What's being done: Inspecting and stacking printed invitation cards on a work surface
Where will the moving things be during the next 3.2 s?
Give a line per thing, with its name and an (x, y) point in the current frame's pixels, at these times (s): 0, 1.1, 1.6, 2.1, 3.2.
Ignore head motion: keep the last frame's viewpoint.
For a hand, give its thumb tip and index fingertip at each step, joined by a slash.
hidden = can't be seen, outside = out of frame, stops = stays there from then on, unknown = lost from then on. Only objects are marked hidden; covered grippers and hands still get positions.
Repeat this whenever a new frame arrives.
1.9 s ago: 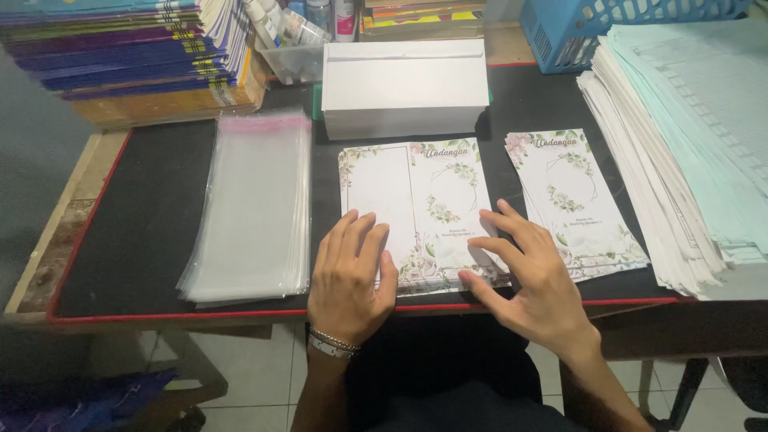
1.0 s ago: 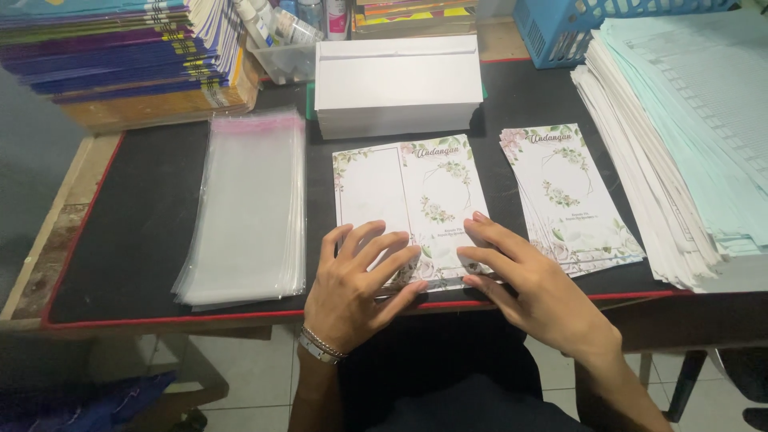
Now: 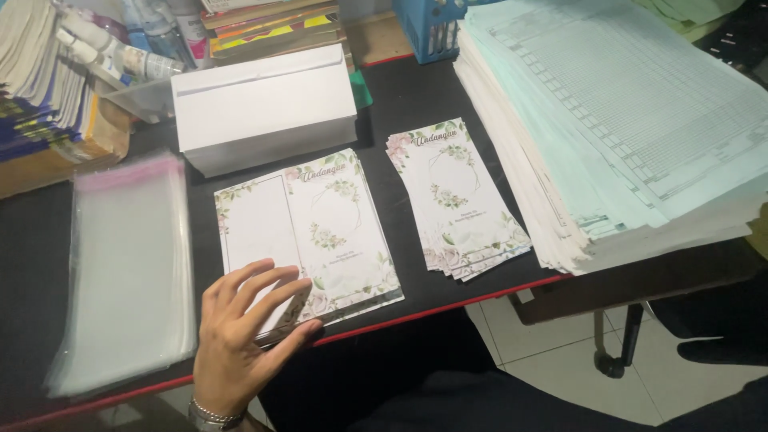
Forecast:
left hand: (318, 322)/(307, 282) (303, 332)/(290, 297) (287, 361)/(271, 319) (284, 362)/(263, 319) (269, 363)/(247, 314)

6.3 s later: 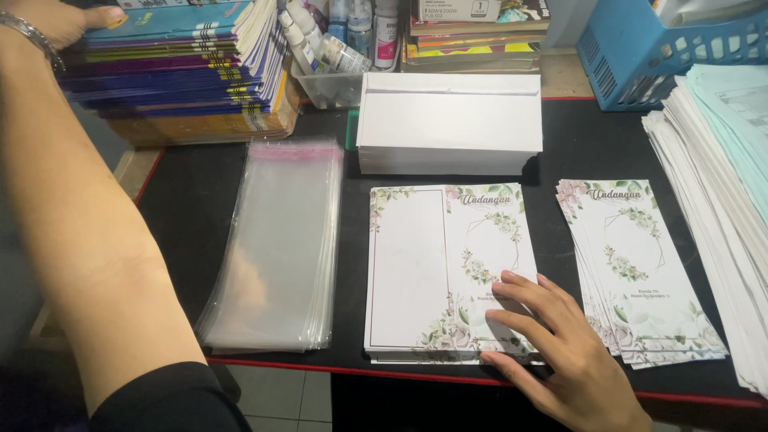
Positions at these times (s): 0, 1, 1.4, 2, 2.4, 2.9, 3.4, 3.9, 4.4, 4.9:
right hand: (486, 360)/(485, 316) (492, 374)/(495, 328) (497, 365)/(499, 325) (495, 368)/(493, 330) (496, 369)/(496, 325) (498, 369)/(496, 329) (498, 369)/(496, 331) (498, 369)/(496, 331) (499, 368)/(500, 335) (500, 365)/(502, 335)

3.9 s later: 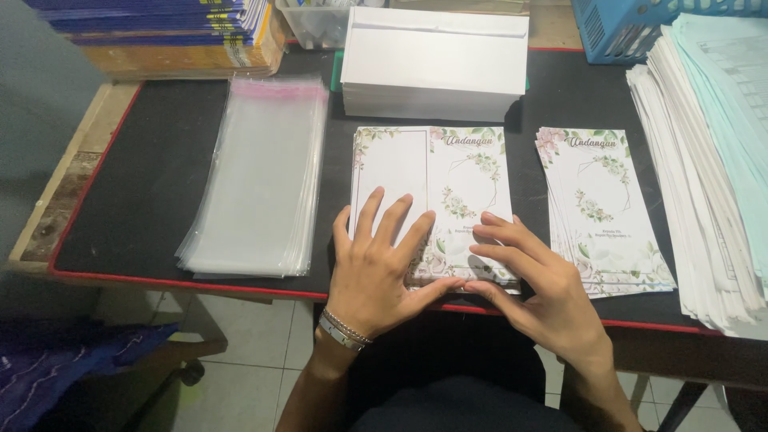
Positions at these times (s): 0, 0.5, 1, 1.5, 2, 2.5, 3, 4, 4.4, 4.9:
left hand: (461, 282)/(431, 217) (463, 281)/(432, 215) (463, 279)/(433, 214) (454, 265)/(433, 214) stops

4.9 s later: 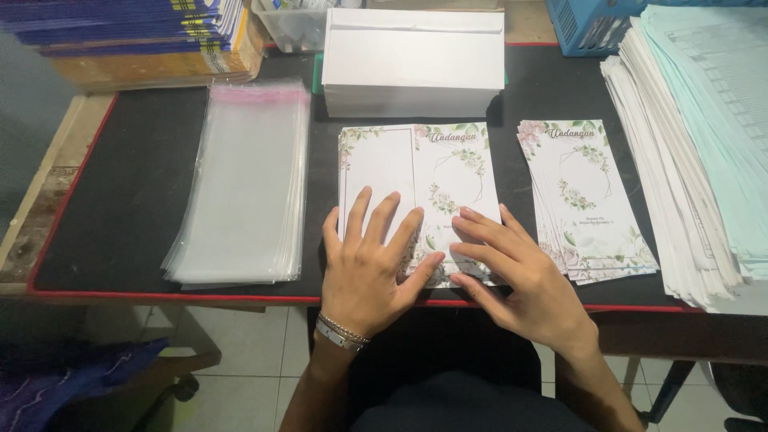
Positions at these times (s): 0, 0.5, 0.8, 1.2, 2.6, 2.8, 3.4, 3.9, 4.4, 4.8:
left hand: (440, 256)/(419, 211) (440, 256)/(419, 211) (440, 257)/(419, 210) (441, 257)/(420, 210) (439, 274)/(420, 232) (412, 256)/(423, 251) (415, 254)/(429, 235) (437, 282)/(428, 243) stops
right hand: (454, 284)/(448, 251) (454, 283)/(448, 252) (454, 282)/(448, 252) (454, 282)/(448, 252) (466, 271)/(449, 250) (475, 262)/(454, 249) (500, 266)/(480, 249) (511, 278)/(506, 236) (590, 287)/(584, 228) (593, 292)/(581, 241)

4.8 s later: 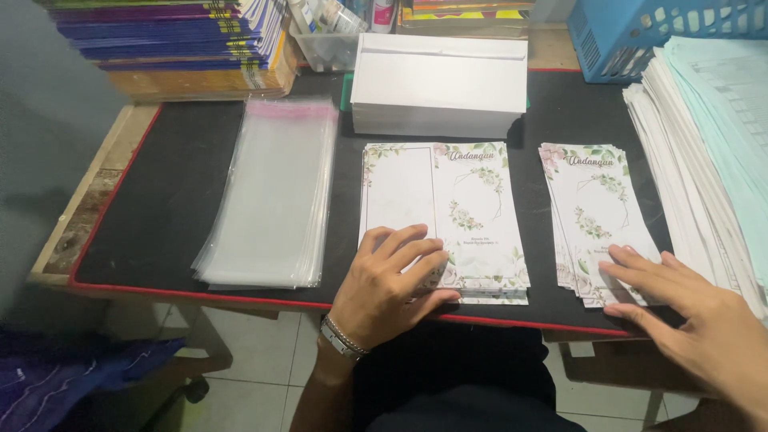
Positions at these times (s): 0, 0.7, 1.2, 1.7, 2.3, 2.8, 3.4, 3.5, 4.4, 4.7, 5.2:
floral invitation card: (602, 218) (600, 223) (613, 231) (586, 217) (591, 217) (589, 218) (504, 255) (467, 266) (429, 269) (427, 262) (457, 235)
left hand: (459, 293)/(444, 259) (456, 292)/(442, 261) (456, 293)/(441, 260) (457, 291)/(441, 262) (455, 290)/(441, 260) (456, 292)/(441, 261) (481, 318)/(462, 226) (456, 311)/(444, 221) (419, 329)/(416, 220) (420, 327)/(429, 234) (434, 329)/(411, 228)
right hand: (613, 316)/(601, 264) (647, 299)/(627, 274) (643, 288)/(635, 278) (638, 289)/(624, 253) (633, 294)/(590, 252) (646, 297)/(593, 241) (523, 311)/(544, 268) (495, 330)/(507, 281) (499, 314)/(501, 279) (503, 309)/(501, 293) (507, 299)/(508, 299)

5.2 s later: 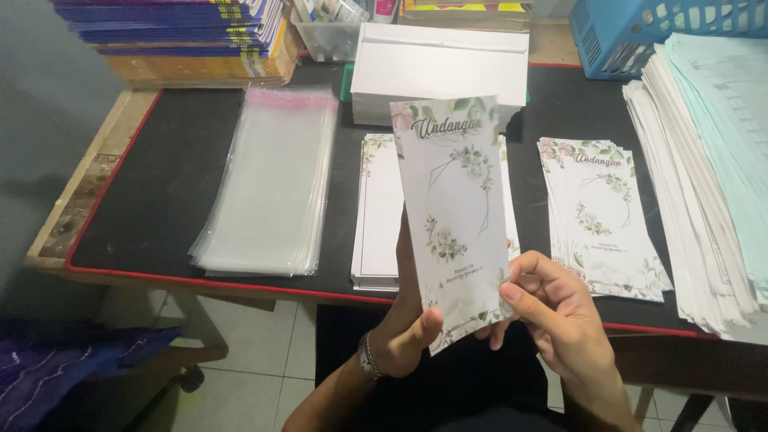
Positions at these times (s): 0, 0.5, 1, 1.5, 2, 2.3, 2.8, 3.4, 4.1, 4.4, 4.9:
floral invitation card: (457, 222) (421, 248) (535, 196) (481, 191) (465, 189) (448, 202) (451, 206) stops
left hand: (433, 313)/(411, 216) (401, 308)/(464, 233) (449, 274)/(428, 210) (440, 271)/(411, 202) (387, 237)/(373, 192) (391, 242)/(370, 204) (412, 282)/(378, 221) (413, 286)/(380, 226) (453, 286)/(447, 241) (450, 283)/(444, 254) (452, 285)/(439, 258)
right hand: (505, 288)/(506, 288) (492, 303)/(499, 285) (571, 262)/(589, 239) (473, 313)/(529, 242) (499, 282)/(525, 218) (473, 289)/(491, 222) (474, 289)/(486, 239) (473, 295)/(486, 241) (475, 291)/(480, 250) (472, 292)/(481, 259) (472, 291)/(480, 259)

